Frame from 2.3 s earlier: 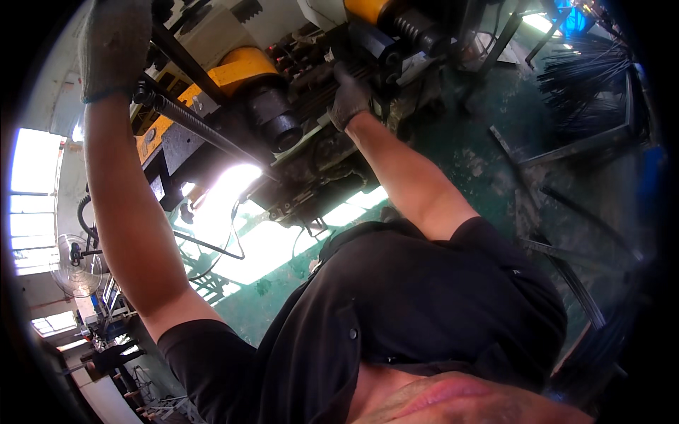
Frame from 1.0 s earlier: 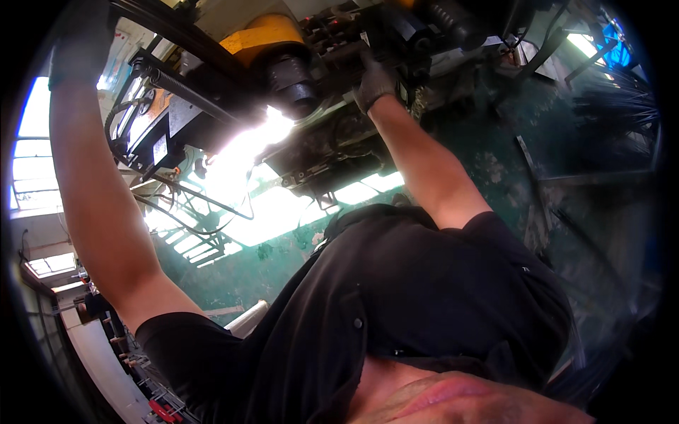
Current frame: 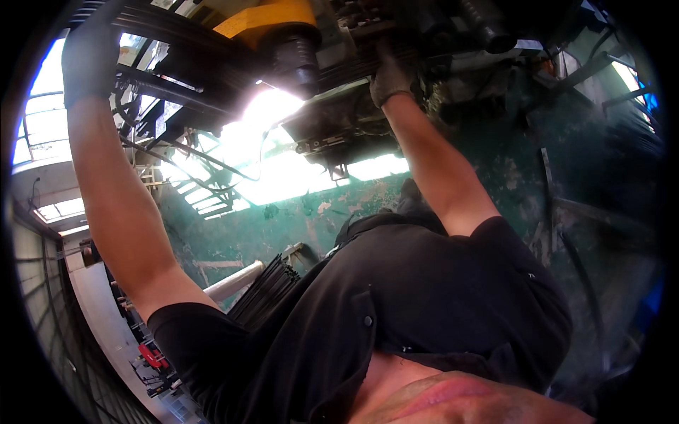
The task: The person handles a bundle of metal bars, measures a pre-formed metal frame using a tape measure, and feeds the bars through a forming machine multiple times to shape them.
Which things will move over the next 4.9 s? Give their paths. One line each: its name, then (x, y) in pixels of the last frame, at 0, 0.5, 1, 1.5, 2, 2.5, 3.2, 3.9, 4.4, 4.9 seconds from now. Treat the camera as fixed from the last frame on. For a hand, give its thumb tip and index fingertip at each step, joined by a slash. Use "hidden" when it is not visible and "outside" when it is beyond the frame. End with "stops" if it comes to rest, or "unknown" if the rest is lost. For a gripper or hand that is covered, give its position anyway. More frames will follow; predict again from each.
bundle of dark metal bars: (348, 72) (357, 78) (491, 273) (566, 398) (574, 379) (603, 375) hidden hidden hidden hidden
left hand: (118, 21)/outside (106, 35)/outside (169, 174)/(182, 152) (443, 267)/(444, 263) (499, 301)/(500, 292) (488, 316)/(490, 306) (318, 376)/(313, 376) (279, 383)/(279, 383) stops
right hand: (383, 40)/(388, 35) (392, 41)/(400, 37) (535, 236)/(528, 233) (561, 385)/(559, 385) (565, 387)/(567, 389) (595, 386)/(598, 385) (475, 291)/(482, 279) (309, 316)/(291, 299) (302, 303)/(301, 298) (303, 304)/(304, 299)

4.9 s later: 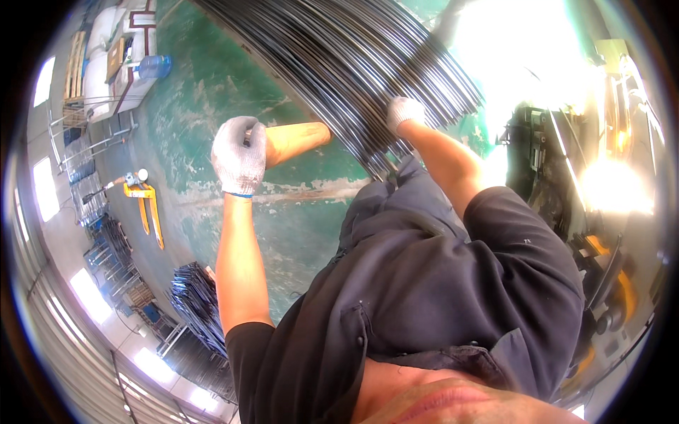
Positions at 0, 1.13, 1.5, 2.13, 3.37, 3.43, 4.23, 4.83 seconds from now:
bundle of dark metal bars: hidden (334, 82) (376, 109) (421, 217) (588, 282) (589, 279) (609, 257) (603, 264)
left hand: (257, 126)/(254, 123) (269, 123)/(265, 124) (360, 123)/(360, 122) (386, 128)/(388, 132) (626, 182)/(626, 189) (628, 178)/(627, 185) (634, 180)/(632, 183) (633, 159)/(634, 166)
right hand: (395, 112)/(398, 109) (365, 115)/(387, 132) (459, 228)/(469, 229) (475, 313)/(473, 322) (551, 341)/(553, 338) (556, 339)/(557, 337) (587, 313)/(584, 307) (581, 321)/(577, 315)

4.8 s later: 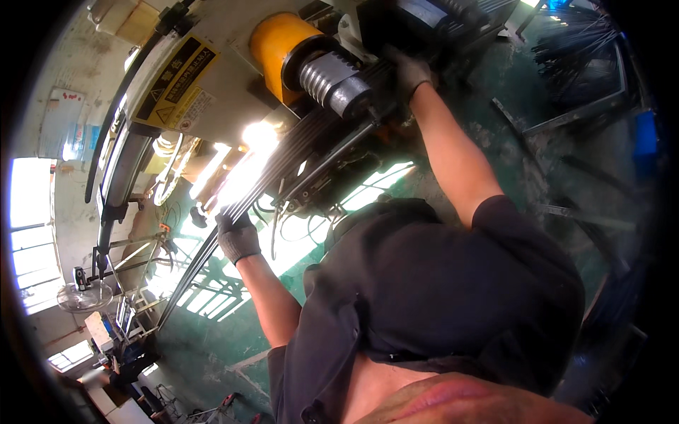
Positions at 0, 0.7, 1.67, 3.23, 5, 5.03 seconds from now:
bundle of dark metal bars: (316, 123) (310, 136) (315, 130) (249, 202) (371, 126) (371, 126)
left hand: (220, 214)/(219, 202) (241, 196)/(242, 192) (215, 249)/(225, 239) (161, 317)/(163, 304) (334, 207)/(328, 204) (334, 207)/(328, 204)
right hand: (389, 49)/(389, 53) (365, 83)/(367, 71) (403, 48)/(398, 44) (414, 151)/(417, 160) (444, 139)/(443, 136) (446, 143)/(445, 139)

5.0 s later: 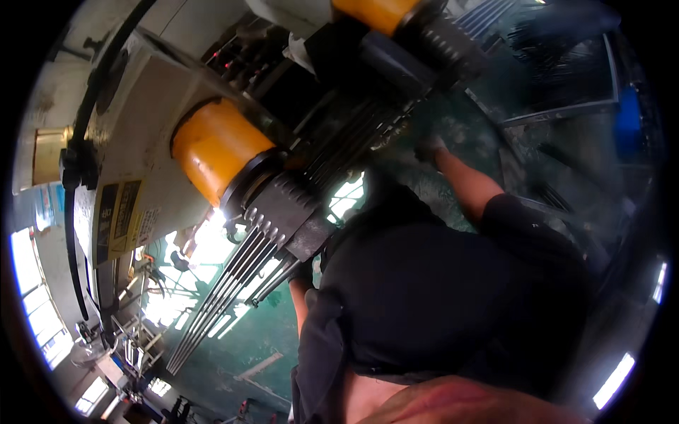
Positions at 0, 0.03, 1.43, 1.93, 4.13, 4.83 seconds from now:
bundle of dark metal bars: (334, 159) (334, 159) (298, 123) (296, 125) (302, 130) (299, 137)
left hand: (309, 250)/(302, 245) (309, 249)/(302, 245) (213, 308)/(212, 291) (98, 396)/(83, 360) unknown
right hand: (416, 155)/(415, 150) (418, 159)/(417, 153) (350, 82)/(341, 85) (340, 80)/(334, 89) (340, 84)/(335, 90) (338, 96)/(328, 96)

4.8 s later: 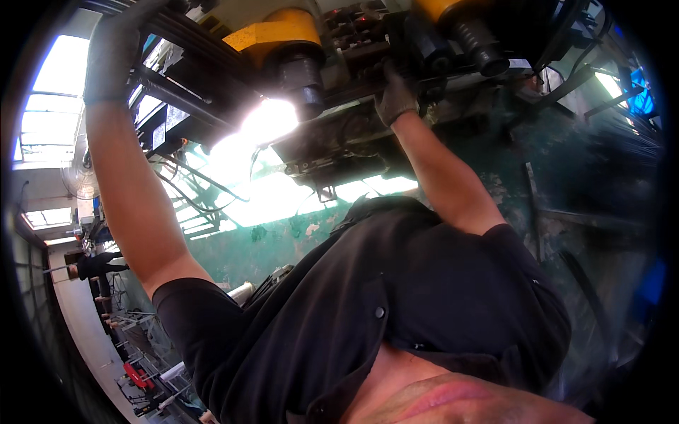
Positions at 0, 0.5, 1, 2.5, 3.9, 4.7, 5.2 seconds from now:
bundle of dark metal bars: (353, 90) (354, 92) (368, 100) (580, 386) hidden hidden hidden
left hand: outside (149, 13)/(147, 6) (137, 24)/(143, 15) (540, 317)/(541, 309) (279, 404)/(273, 403) (296, 418)/(291, 419) (288, 417)/(283, 417)
right hand: (388, 61)/(383, 59) (381, 62)/(375, 64) (392, 67)/(381, 68) (576, 389)/(577, 391) (428, 405)/(419, 394) (219, 324)/(212, 315) (284, 307)/(274, 296)

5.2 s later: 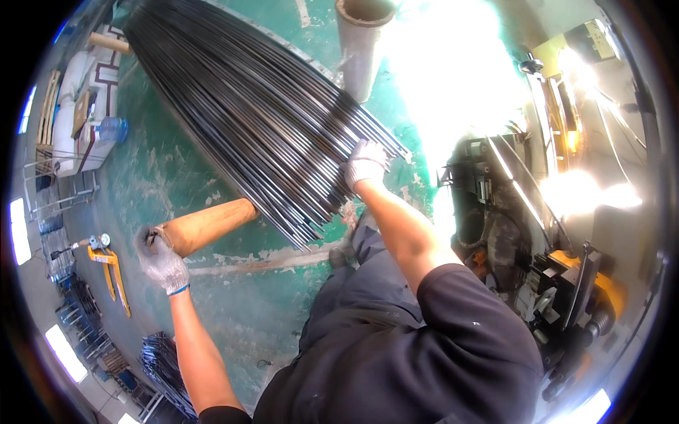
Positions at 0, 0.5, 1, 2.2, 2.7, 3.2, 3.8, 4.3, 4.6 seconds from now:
bundle of dark metal bars: hidden hidden (278, 116) (334, 275) (432, 360) (499, 375) (552, 330) (564, 323) (564, 323)
left hand: (154, 235)/(147, 224) (147, 233)/(143, 221) (148, 224)/(144, 215) (296, 195)/(297, 204) (398, 286)/(407, 278) (565, 326)/(564, 318) (599, 163)/(603, 157) (580, 181)/(582, 177) (584, 131)/(587, 137)
right hand: (345, 161)/(364, 146) (348, 162)/(358, 160) (326, 168)/(334, 179) (424, 364)/(425, 370) (456, 388)/(456, 388) (476, 389)/(481, 389) (529, 376)/(528, 372) (567, 343)/(563, 338) (564, 345)/(560, 341)

